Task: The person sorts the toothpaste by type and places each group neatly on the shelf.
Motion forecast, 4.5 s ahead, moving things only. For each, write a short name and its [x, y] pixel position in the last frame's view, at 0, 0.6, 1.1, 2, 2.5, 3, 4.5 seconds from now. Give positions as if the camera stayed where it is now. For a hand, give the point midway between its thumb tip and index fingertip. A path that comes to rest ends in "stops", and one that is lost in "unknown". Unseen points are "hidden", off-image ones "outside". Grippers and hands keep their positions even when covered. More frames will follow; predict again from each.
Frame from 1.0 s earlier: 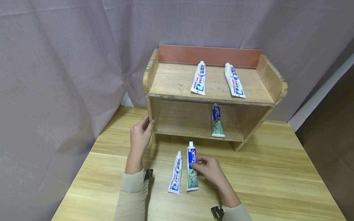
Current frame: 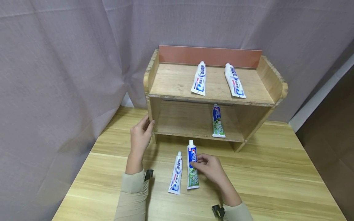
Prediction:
blue and green Crest toothpaste tube: [192, 166] [193, 165] [193, 164] [193, 161] [193, 159] [193, 158] [192, 150]
right hand: [198, 162] [199, 161] [199, 160] [199, 158] [198, 156] [199, 155] [198, 148]

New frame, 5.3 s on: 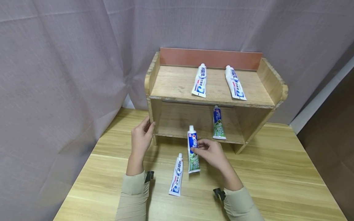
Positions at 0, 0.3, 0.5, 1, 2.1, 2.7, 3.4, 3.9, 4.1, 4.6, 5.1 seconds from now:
blue and green Crest toothpaste tube: [193, 150] [194, 149] [195, 147] [196, 144] hidden [195, 137] [195, 133] [195, 131] [195, 129] [195, 128] [196, 126]

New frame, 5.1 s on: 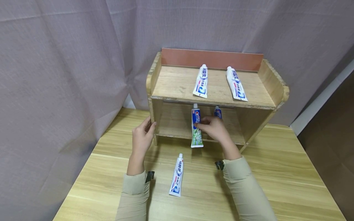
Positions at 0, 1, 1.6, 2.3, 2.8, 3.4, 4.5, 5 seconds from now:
right hand: [203, 125] [203, 121] [203, 120] [202, 118] stops

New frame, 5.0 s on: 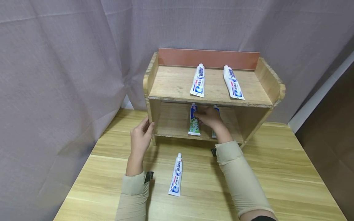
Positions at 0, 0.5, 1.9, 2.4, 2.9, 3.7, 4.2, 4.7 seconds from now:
right hand: [201, 115] [202, 115] [202, 116] [201, 119] [199, 123] [196, 131] [195, 136] [191, 144]

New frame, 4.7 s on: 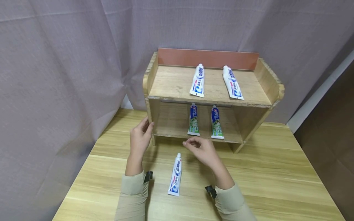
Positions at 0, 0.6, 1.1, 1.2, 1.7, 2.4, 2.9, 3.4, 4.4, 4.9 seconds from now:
right hand: [190, 144] [186, 154] [185, 162] [185, 162] [185, 164] [185, 167] [184, 168] [185, 168] [187, 169] [188, 168]

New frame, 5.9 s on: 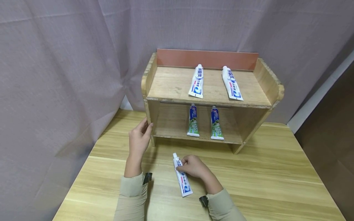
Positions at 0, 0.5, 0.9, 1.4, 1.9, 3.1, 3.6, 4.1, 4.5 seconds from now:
white toothpaste tube with blue lettering: [181, 176] [179, 173] [179, 171] [180, 166] [181, 158] [180, 148] [180, 145] [179, 140] [179, 137]
right hand: [186, 168] [184, 166] [184, 163] [185, 158] [186, 151] [186, 142] [185, 139] [184, 135] [184, 132]

